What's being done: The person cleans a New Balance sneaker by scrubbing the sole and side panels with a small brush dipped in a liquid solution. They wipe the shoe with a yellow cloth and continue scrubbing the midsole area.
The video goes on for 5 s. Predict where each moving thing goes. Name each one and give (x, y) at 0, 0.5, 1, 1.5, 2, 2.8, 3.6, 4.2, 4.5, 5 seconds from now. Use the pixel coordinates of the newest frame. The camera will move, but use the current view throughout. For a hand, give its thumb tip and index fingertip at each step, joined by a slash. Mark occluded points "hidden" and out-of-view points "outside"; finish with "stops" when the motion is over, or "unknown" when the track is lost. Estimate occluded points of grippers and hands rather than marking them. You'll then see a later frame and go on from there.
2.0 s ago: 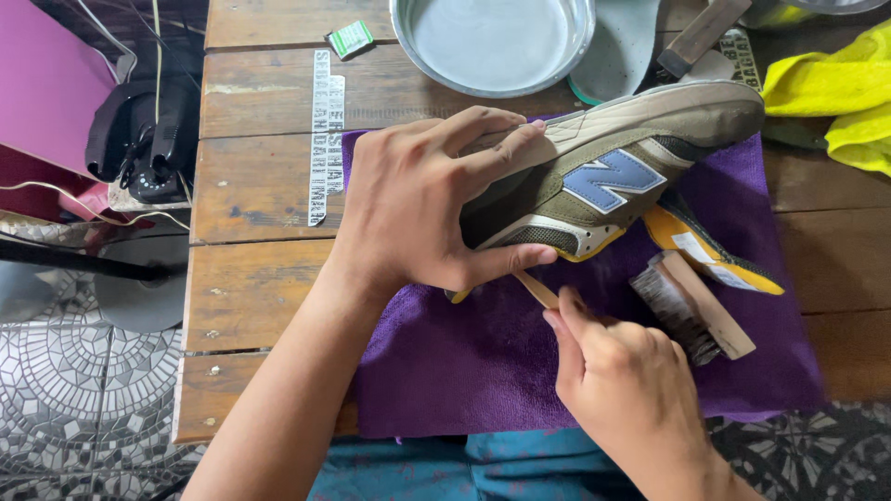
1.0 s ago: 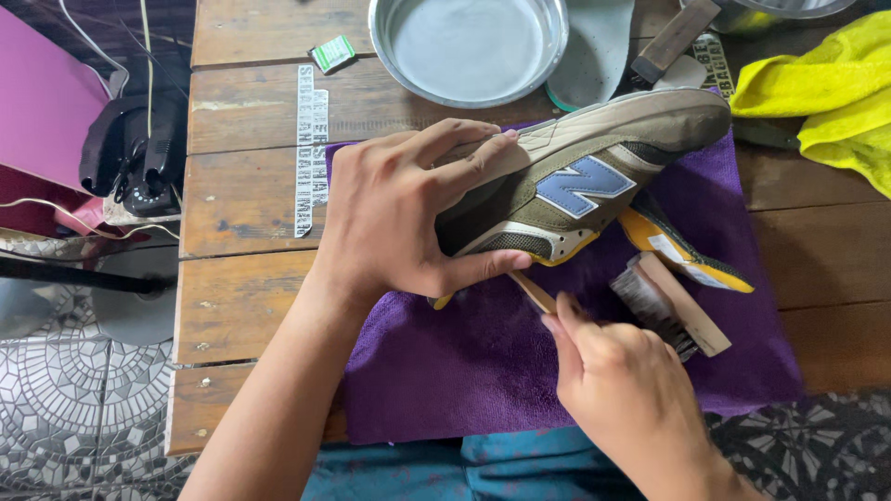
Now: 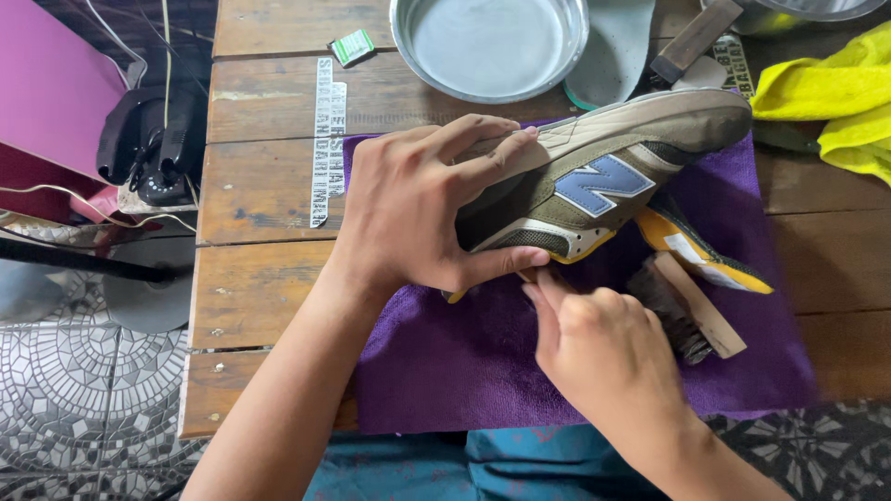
olive New Balance sneaker: (590, 178) (586, 176) (587, 179) (583, 178) (584, 176) (586, 174) (575, 154) (580, 140) (581, 128) (573, 124)
wooden toothbrush: (530, 277) (537, 310) (569, 292) (606, 280) (605, 304) (799, 299) (725, 284) stops
yellow cloth: (838, 97) (838, 97) (838, 97) (838, 97) (838, 97) (838, 97) outside outside (887, 182) (616, 287)
left hand: (554, 258)/(537, 139) (553, 257)/(536, 135) (555, 258)/(539, 134) (554, 258)/(534, 137) (552, 253)/(535, 134) (526, 250)/(546, 141) (520, 217)/(531, 120) (522, 216)/(530, 115) (544, 210)/(526, 119) (536, 205)/(521, 118)
right hand: (534, 299)/(533, 271) (544, 341)/(557, 307) (576, 316)/(580, 290) (611, 302)/(616, 276) (620, 337)/(617, 302) (814, 326)/(766, 309) (839, 162)/(879, 163) outside unknown

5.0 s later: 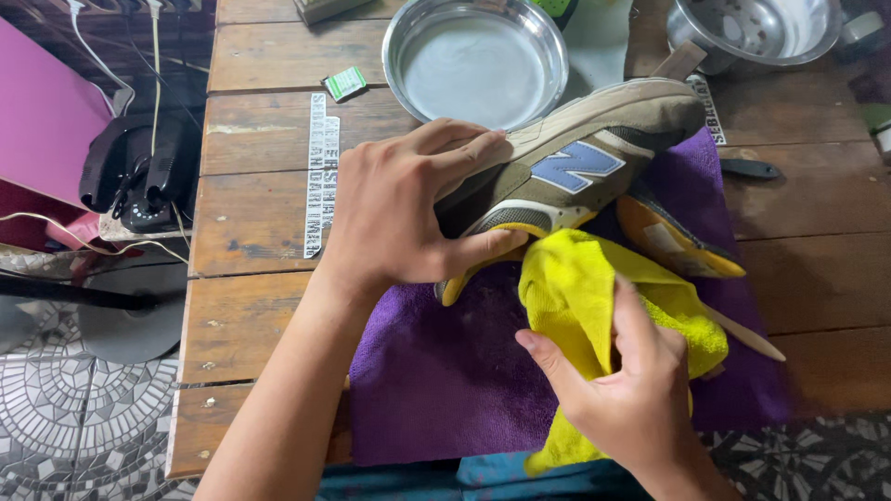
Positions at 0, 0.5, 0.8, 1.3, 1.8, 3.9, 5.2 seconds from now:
olive New Balance sneaker: (562, 161) (564, 182) (564, 179) (564, 186) (568, 193) (571, 188) (571, 178)
yellow cloth: (606, 313) (610, 355) (618, 332) (599, 332) (596, 335) outside (782, 158)
left hand: (529, 237)/(513, 155) (529, 254)/(516, 157) (531, 250)/(515, 159) (535, 257)/(514, 155) (527, 263)/(514, 158) (526, 266)/(526, 163) (538, 255)/(522, 161)
right hand: (524, 339)/(579, 289) (526, 291)/(532, 291) (526, 305)/(524, 294) (508, 324)/(470, 302) (530, 333)/(467, 304) outside (785, 343)/(768, 325)

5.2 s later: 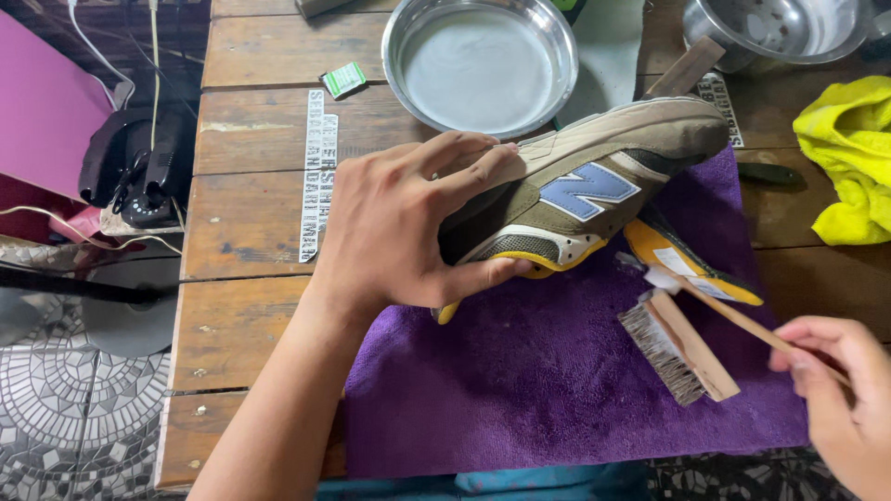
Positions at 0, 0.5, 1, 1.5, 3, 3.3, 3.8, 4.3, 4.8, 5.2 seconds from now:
olive New Balance sneaker: (574, 185) (568, 186) (572, 200) (574, 203) stops
wooden toothbrush: (745, 323) (622, 347) (542, 315) (529, 324) (518, 331) (509, 312) (532, 325) (530, 320) (513, 305) (514, 308)
left hand: (537, 267)/(521, 165) (533, 266)/(518, 163) (532, 276)/(518, 164) (538, 280)/(519, 170) stops
right hand: (798, 355)/(781, 336) (672, 390)/(637, 349) (580, 370)/(555, 321) (568, 393)/(544, 331) (554, 393)/(540, 330) (541, 367)/(526, 311) (573, 395)/(554, 328) (564, 379)/(551, 315) (538, 346)/(529, 296) (540, 362)/(530, 303)

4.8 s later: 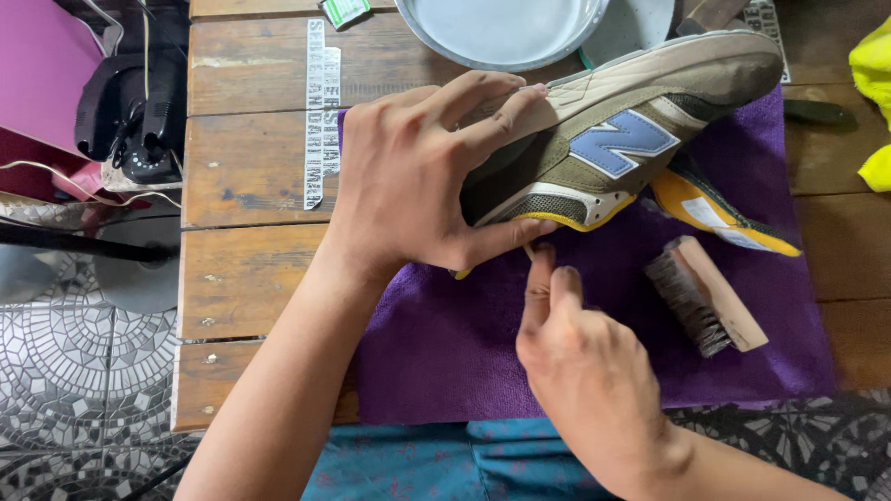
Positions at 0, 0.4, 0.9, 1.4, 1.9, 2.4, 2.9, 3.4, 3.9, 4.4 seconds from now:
right hand: (555, 296)/(548, 243) (557, 313)/(548, 251) (541, 300)/(528, 247) (562, 334)/(547, 263) (555, 304)/(528, 252) (556, 273)/(549, 250) (592, 340)/(559, 258) (587, 315)/(549, 236) (582, 303)/(553, 235) (588, 310)/(555, 229)

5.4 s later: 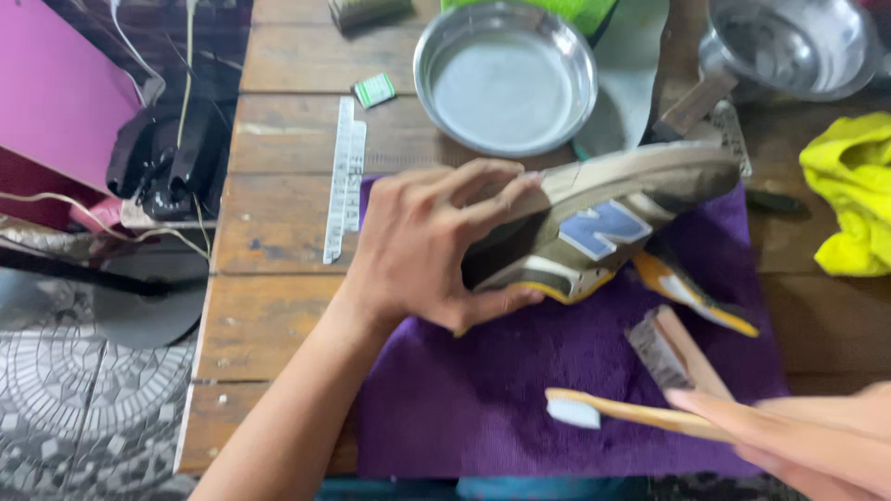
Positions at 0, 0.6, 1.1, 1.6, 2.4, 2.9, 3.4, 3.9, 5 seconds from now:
wooden toothbrush: (657, 417) (603, 85) (599, 96) (637, 101) (656, 99) (730, 111) (675, 406) (557, 326) (547, 353)
left hand: (550, 295)/(541, 181) (534, 300)/(542, 189) (525, 300)/(540, 190) (525, 301)/(540, 191) (529, 304)/(541, 194) (529, 304)/(544, 195) (538, 306)/(541, 197) (541, 307)/(544, 199) (545, 307)/(540, 199)
right hand: (774, 465)/(660, 389) (628, 89)/(636, 98) (622, 96)/(617, 97) (672, 106)/(654, 105) (696, 113)/(675, 90) (776, 129)/(772, 111) (735, 427)/(709, 431) (566, 354)/(565, 329) (561, 391)/(567, 356)

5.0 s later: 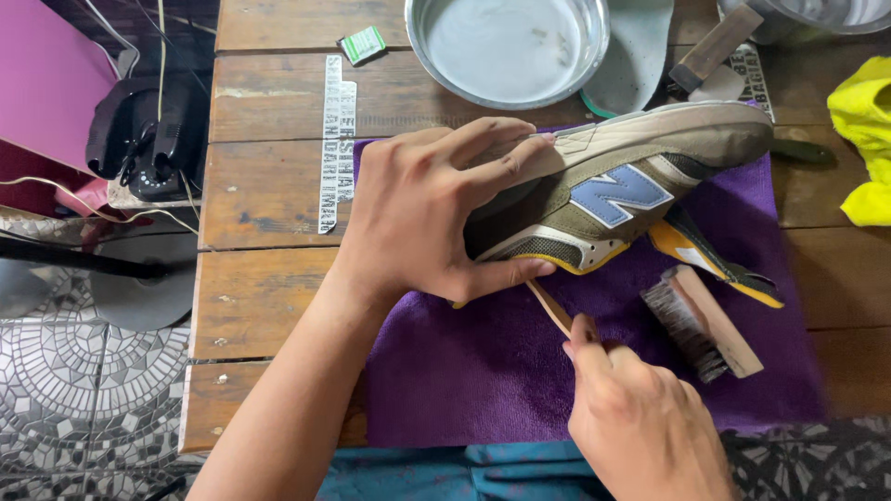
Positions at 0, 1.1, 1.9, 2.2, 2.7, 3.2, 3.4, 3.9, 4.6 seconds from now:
olive New Balance sneaker: (607, 188) (604, 193) (602, 195) (605, 190) (602, 195) (604, 195) (604, 194) (623, 196) (616, 206)
wooden toothbrush: (558, 316) (536, 296) (572, 285) (583, 286) (585, 278) (583, 286) (599, 301) (533, 276) (560, 279)
left hand: (561, 266)/(553, 146) (557, 268)/(552, 143) (565, 277)/(554, 150) (545, 208)/(557, 147) (527, 190)/(558, 148) (532, 192)/(558, 150) (534, 192)/(557, 149) (542, 191)/(570, 153) (563, 238)/(550, 161)
right hand: (574, 354)/(579, 318) (546, 333)/(555, 297) (588, 303)/(595, 304) (599, 316)/(600, 305) (597, 303)/(607, 281) (593, 322)/(596, 288) (605, 335)/(608, 305) (553, 322)/(552, 287) (570, 306)/(565, 283)

